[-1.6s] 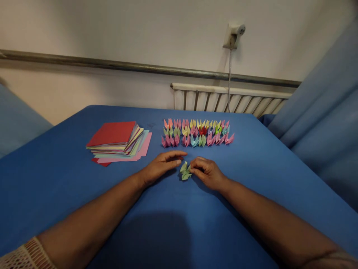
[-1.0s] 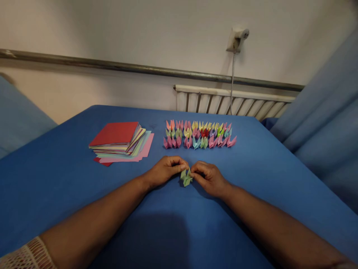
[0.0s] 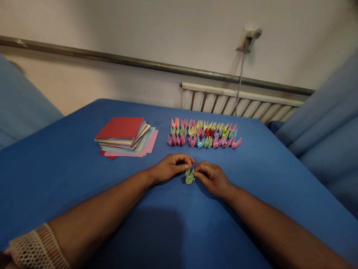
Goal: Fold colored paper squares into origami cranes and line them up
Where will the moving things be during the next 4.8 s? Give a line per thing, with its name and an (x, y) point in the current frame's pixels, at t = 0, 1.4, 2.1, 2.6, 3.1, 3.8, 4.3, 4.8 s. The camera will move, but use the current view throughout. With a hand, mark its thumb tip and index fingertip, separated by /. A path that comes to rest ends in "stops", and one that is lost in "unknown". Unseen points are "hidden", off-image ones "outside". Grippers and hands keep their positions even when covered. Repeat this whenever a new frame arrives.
light green origami crane: (190, 176) (157, 132) (163, 123) stops
left hand: (192, 167)/(191, 170) (155, 132)/(154, 132) (163, 122)/(162, 122) (163, 122)/(163, 122) (163, 121)/(163, 122) (161, 120)/(162, 119) (138, 135)/(133, 128) (126, 138)/(127, 142)
right hand: (196, 174)/(195, 177) (198, 167)/(197, 168) stops

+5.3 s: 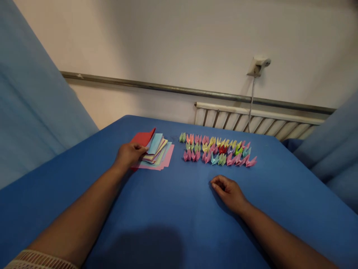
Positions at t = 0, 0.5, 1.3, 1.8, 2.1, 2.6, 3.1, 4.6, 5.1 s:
red paper square: (144, 139) (143, 139) (147, 144) (147, 140) (146, 141) (147, 141) (146, 140) (148, 139) (198, 161)
left hand: (148, 148)/(144, 152) (149, 149)/(145, 152) (151, 147)/(144, 152) (156, 150)/(150, 150) (159, 151)/(152, 148) (158, 151)/(150, 152) (155, 151)/(152, 153) (145, 145)/(144, 147) (178, 160)/(172, 154)
right hand: (213, 185)/(211, 185) (213, 186)/(211, 187) (214, 187)/(212, 187) (214, 187)/(211, 187) (214, 186)/(212, 186) (214, 186)/(211, 186) (214, 185)/(211, 185) (214, 187)/(211, 186) (231, 172)/(216, 173)

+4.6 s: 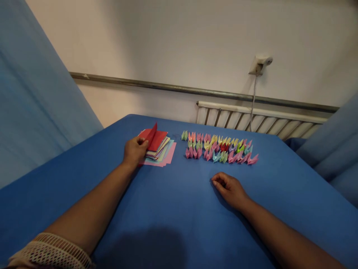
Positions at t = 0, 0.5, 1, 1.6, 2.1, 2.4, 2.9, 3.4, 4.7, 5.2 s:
red paper square: (150, 136) (197, 154) (207, 185) (213, 186) (207, 185) (205, 182) (204, 181) (200, 182) (205, 187) (205, 188)
left hand: (148, 142)/(147, 143) (180, 154)/(174, 149) (195, 175)/(193, 168) (192, 193)/(213, 185) (194, 194)/(201, 188) (197, 190)/(200, 186) (193, 185)/(196, 174) (198, 186)/(197, 168) (201, 187)/(198, 189) (200, 186)/(196, 189)
right hand: (215, 182)/(212, 182) (232, 168)/(217, 169) (215, 176)/(217, 178) (219, 171)/(221, 174) (214, 196)/(210, 180) (212, 214)/(208, 187) (214, 187)/(217, 176) (213, 186)/(216, 188) (212, 189)/(212, 193) (211, 190)/(214, 195)

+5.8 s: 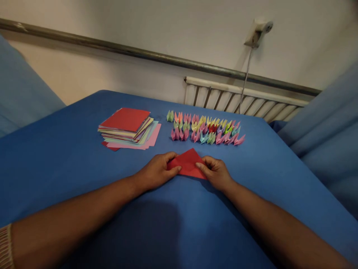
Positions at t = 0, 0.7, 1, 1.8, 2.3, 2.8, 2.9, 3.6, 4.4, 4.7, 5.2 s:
red paper square: (189, 164) (183, 153) (183, 154) (191, 155) (188, 155) (186, 155) (185, 154) (187, 157) (184, 179) (192, 180) (183, 172)
left hand: (181, 167)/(182, 164) (187, 179)/(190, 158) (188, 200)/(182, 167) (197, 176)/(192, 152) (188, 188)/(187, 159) (188, 190)/(193, 167) (188, 190)/(193, 167) (184, 166)/(187, 141) (166, 172)/(175, 170) (182, 191)/(188, 192) (169, 176)/(178, 170)
right hand: (196, 164)/(199, 170) (187, 183)/(182, 164) (187, 182)/(183, 165) (188, 180)/(183, 164) (196, 183)/(193, 166) (189, 174)/(190, 154) (184, 178)/(185, 156) (197, 169)/(195, 167) (200, 169)/(192, 159) (201, 169)/(193, 159) (192, 190)/(187, 166)

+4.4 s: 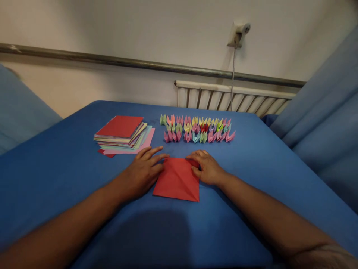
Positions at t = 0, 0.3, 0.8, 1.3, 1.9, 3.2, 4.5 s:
red paper square: (178, 179) (186, 179) (177, 172) (177, 162) (178, 164) (179, 167) (175, 159)
left hand: (160, 173)/(169, 171) (176, 190)/(182, 190) (164, 177)/(171, 170) (169, 171)/(168, 171) (172, 171)/(173, 156) (170, 166)/(167, 170) (178, 201)/(171, 170)
right hand: (194, 168)/(186, 159) (195, 168)/(186, 159) (186, 188)/(179, 167) (189, 165)/(193, 165) (188, 170)/(194, 166) (187, 167)/(190, 172) (178, 187)/(175, 168)

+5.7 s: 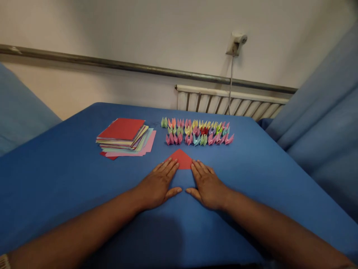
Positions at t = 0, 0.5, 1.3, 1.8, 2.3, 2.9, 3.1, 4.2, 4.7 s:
red paper square: (181, 159) (187, 159) (177, 160) (172, 151) (171, 156) (178, 168) (178, 170) (170, 164) (169, 160)
left hand: (182, 190)/(181, 166) (181, 192)/(185, 170) (172, 170)/(169, 152) (166, 158)/(163, 161) (162, 155)/(159, 155) (163, 193)/(177, 163) (162, 181)/(174, 168) (158, 176)/(162, 170) (160, 165)/(159, 146)
right hand: (186, 191)/(191, 166) (166, 173)/(171, 157) (185, 157)/(185, 157) (184, 152)/(184, 149) (181, 155)/(184, 149) (185, 162)/(181, 159) (185, 163)/(180, 157) (183, 169)/(179, 168) (181, 162)/(183, 151)

